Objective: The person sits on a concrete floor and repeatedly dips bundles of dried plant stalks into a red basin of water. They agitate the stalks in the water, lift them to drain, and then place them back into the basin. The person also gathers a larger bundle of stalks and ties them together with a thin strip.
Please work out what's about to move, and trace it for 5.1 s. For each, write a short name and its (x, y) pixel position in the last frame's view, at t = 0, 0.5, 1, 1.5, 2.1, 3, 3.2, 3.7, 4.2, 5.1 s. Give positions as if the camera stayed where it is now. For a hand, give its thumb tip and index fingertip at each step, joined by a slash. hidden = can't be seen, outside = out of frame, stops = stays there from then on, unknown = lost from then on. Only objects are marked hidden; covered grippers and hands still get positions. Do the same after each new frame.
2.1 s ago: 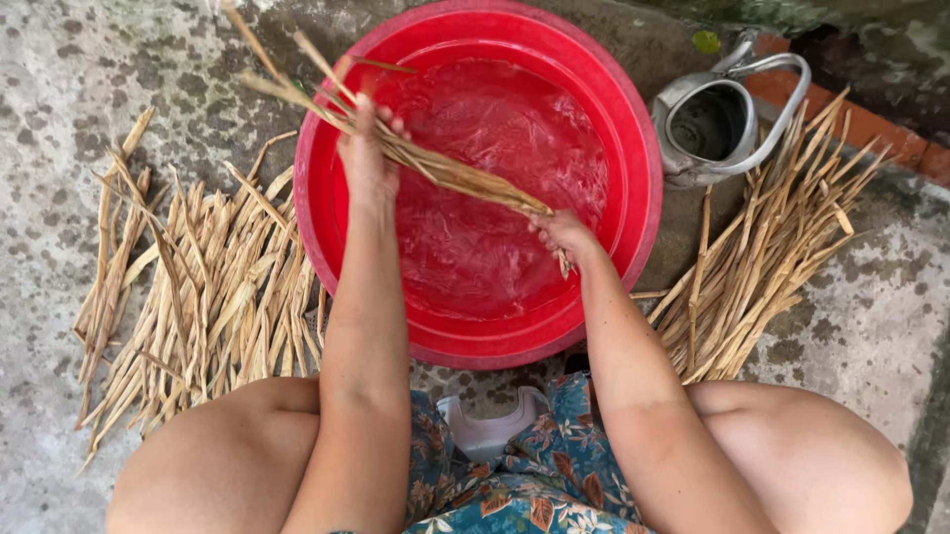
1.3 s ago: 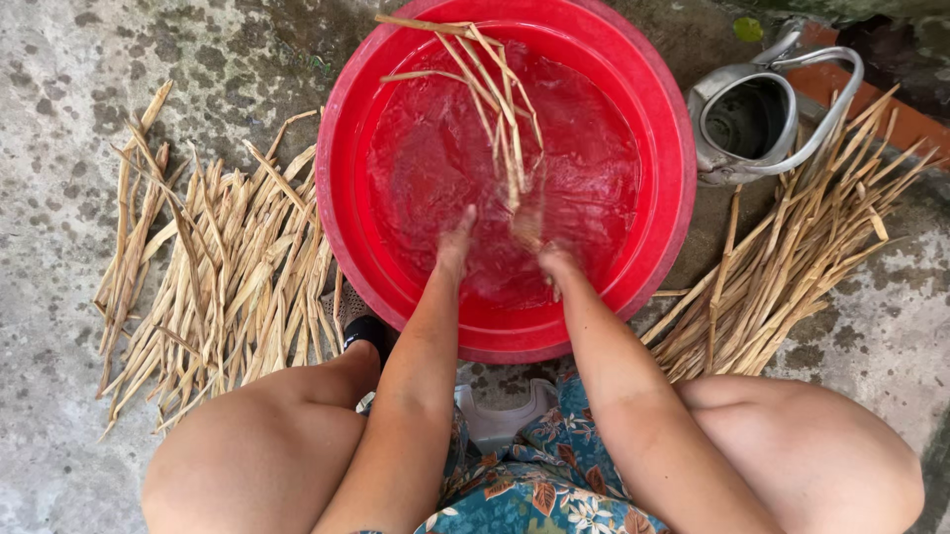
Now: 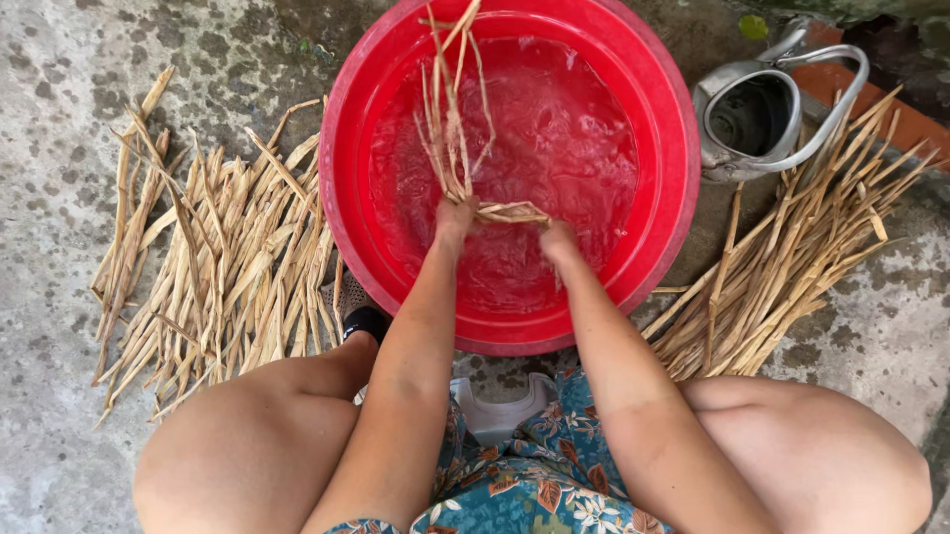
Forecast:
small bunch of dried stalks: (457, 178) (450, 186) (510, 149) (497, 113) (537, 147) (778, 179) (780, 238) (782, 324) hidden hidden
large bundle of dried stalks: (779, 252) (779, 252) (779, 252) (779, 252) (779, 252) (779, 252) (779, 252) (779, 252) (779, 252) (771, 280)
left hand: (478, 191)/(467, 180) (503, 194)/(491, 207) (377, 13)/(407, 16) (428, 167)/(434, 174) (516, 211)/(513, 225) (466, 129)/(480, 148) (469, 145)/(476, 142) (480, 161)/(485, 152) (674, 266)/(677, 246) (755, 350)/(690, 284)
right hand: (537, 219)/(529, 221) (494, 263)/(496, 266) (647, 264)/(649, 272) (552, 220)/(546, 206) (475, 265)/(476, 266) outside outside (704, 379)/(727, 389) (784, 365)/(776, 367) (758, 341)/(718, 345)

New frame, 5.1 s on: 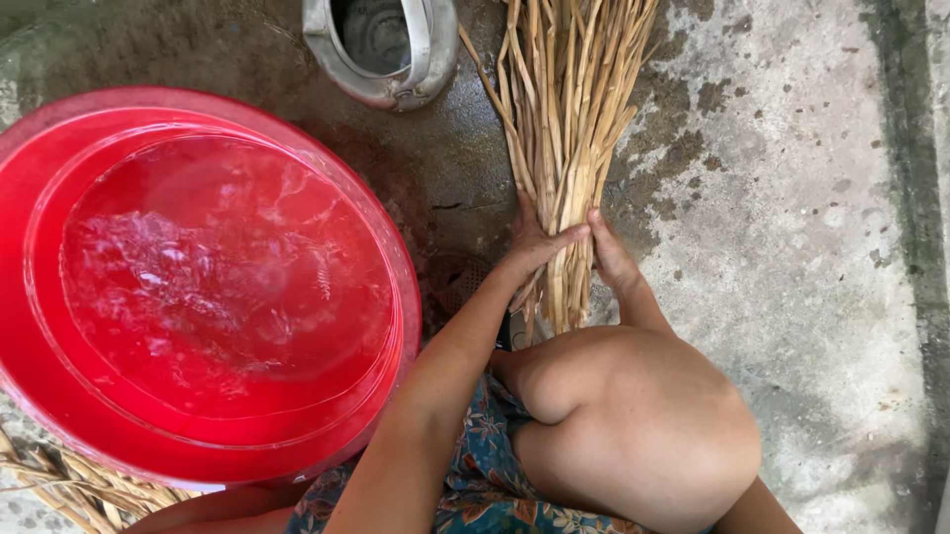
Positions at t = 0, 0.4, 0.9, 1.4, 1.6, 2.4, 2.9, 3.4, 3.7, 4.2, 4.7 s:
large bundle of dried stalks: (567, 133) (561, 137) (646, 121) (282, 364) (59, 441) (146, 310) (81, 370) (169, 308) (174, 307) (155, 319) (160, 320)
left hand: (591, 224)/(518, 187) (567, 206)/(555, 216) (674, 193)/(648, 119) outside/(222, 309) outside/(8, 396) (218, 352)/(260, 292) (169, 396)/(208, 292) (211, 357)/(264, 272) (218, 359)/(273, 276) (192, 389)/(250, 295) (187, 384)/(232, 298)
right hand: (596, 204)/(593, 208) (574, 200)/(582, 202) (702, 154)/(643, 103) outside/(200, 326) outside/(29, 386) (179, 393)/(200, 297) (167, 464)/(49, 317) (218, 294)/(220, 242) (234, 288)/(236, 281) (238, 295)/(246, 286) (238, 300)/(240, 293)

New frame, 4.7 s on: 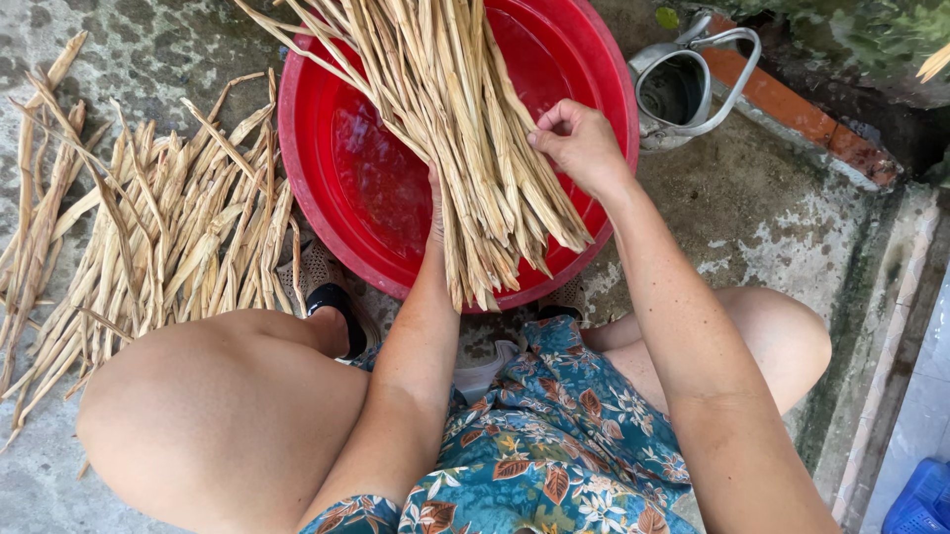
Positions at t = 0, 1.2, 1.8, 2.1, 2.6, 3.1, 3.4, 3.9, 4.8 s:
large bundle of dried stalks: (448, 104) (440, 103) (446, 104) (434, 108) (432, 107) (452, 102) (453, 106) (469, 99) (596, 71)
thin dried stalk strip: (534, 136) (642, 90) (591, 147) (568, 140) (514, 151) (431, 164) (435, 148) (434, 112) (545, 55)
left hand: (428, 155)/(480, 138) (419, 160)/(475, 142) (421, 153)/(472, 141) (416, 156)/(462, 153) (423, 156)/(466, 152) (481, 154)/(437, 152) (481, 155)/(419, 141) (497, 155)/(403, 109) (530, 115)/outside
right hand: (533, 137)/(539, 134) (645, 94)/(656, 94) (484, 117)/(483, 134) (472, 120)/(480, 126) (528, 142)/(528, 129) (486, 146)/(488, 152) (452, 152)/(448, 145) (449, 130)/(453, 123) (558, 32)/(578, 38)

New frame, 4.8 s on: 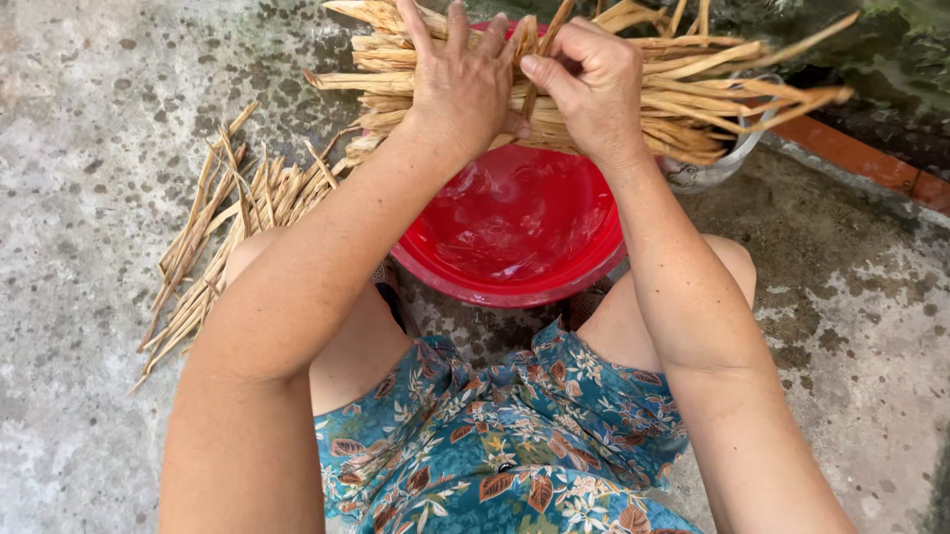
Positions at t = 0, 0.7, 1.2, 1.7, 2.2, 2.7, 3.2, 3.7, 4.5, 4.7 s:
large bundle of dried stalks: (572, 92) (612, 97) (615, 114) (583, 124) (603, 139) (585, 136) (588, 145) (587, 135) (585, 165) (582, 160)
thin dried stalk strip: (530, 82) (562, 74) (556, 80) (554, 117) (567, 136) (560, 137) (574, 144) (568, 129) (571, 152) (564, 165)
left hand: (531, 134)/(524, 15) (571, 87)/(561, 36) (564, 75)/(560, 71) (569, 102)/(563, 94) (576, 122)/(568, 116) (568, 127)/(563, 117) (569, 150)/(572, 109) (569, 135)/(565, 119) (566, 153)/(569, 141) (559, 159)/(565, 133)
right hand: (528, 59)/(546, 63) (605, 11)/(605, 8) (595, 36)/(607, 27) (580, 98)/(577, 51) (575, 97)/(577, 111) (589, 105)/(596, 113) (582, 107)/(579, 126) (589, 119)/(604, 127) (600, 120)/(614, 135) (570, 184)/(582, 186)

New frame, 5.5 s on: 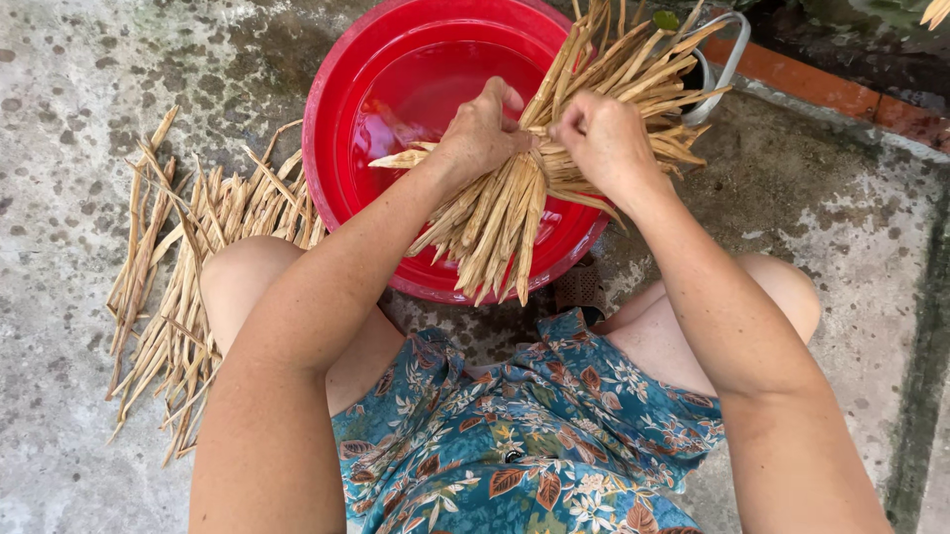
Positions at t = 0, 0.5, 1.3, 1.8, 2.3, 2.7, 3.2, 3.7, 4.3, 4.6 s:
large bundle of dried stalks: (552, 148) (542, 160) (551, 148) (558, 141) (561, 135) (562, 121) (548, 121) (705, 20) (608, 23) (513, 16)
thin dried stalk strip: (537, 144) (524, 178) (533, 146) (541, 147) (549, 134) (546, 123) (532, 126) hidden hidden hidden
left hand: (533, 143)/(517, 110) (518, 201)/(509, 129) (527, 160)/(532, 86) (529, 147)/(526, 126) (545, 153)/(534, 124) (539, 137)/(530, 127) (517, 104)/(515, 93) outside outside unknown
right hand: (561, 132)/(564, 139) (543, 176)/(542, 174) (541, 172)/(558, 152) (553, 151)/(553, 156) (563, 138)/(557, 140) (557, 128)/(554, 131) (543, 179)/(546, 77) (701, 1)/outside (659, 1)/outside (494, 98)/outside

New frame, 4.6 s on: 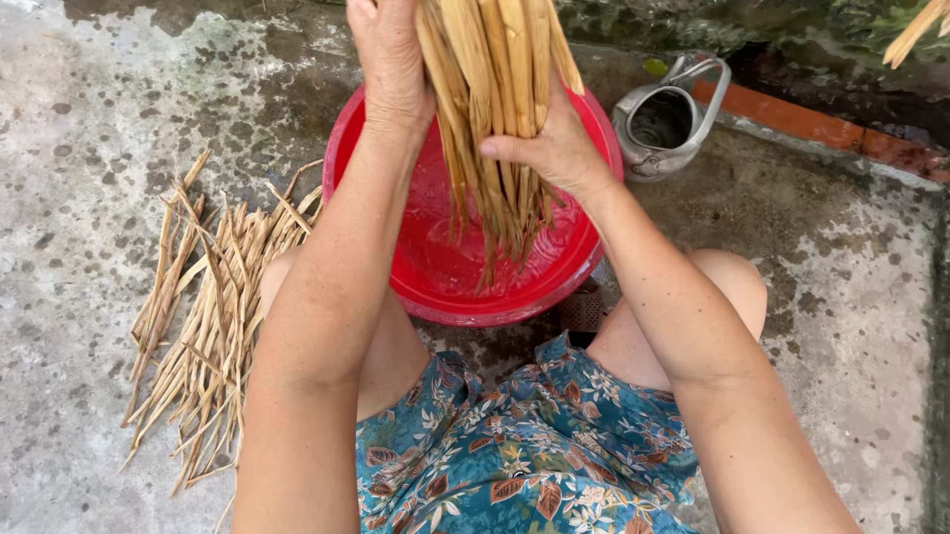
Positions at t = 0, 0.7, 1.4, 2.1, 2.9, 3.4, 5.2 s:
large bundle of dried stalks: (490, 89) outside outside (876, 31) (822, 24) (805, 76) (805, 76)
right hand: (482, 149)/(517, 46) (502, 108)/(526, 25) (627, 37)/outside (784, 124)/(868, 96) (713, 169)/(757, 149) (640, 84)/(655, 66) (520, 162)/(520, 129)

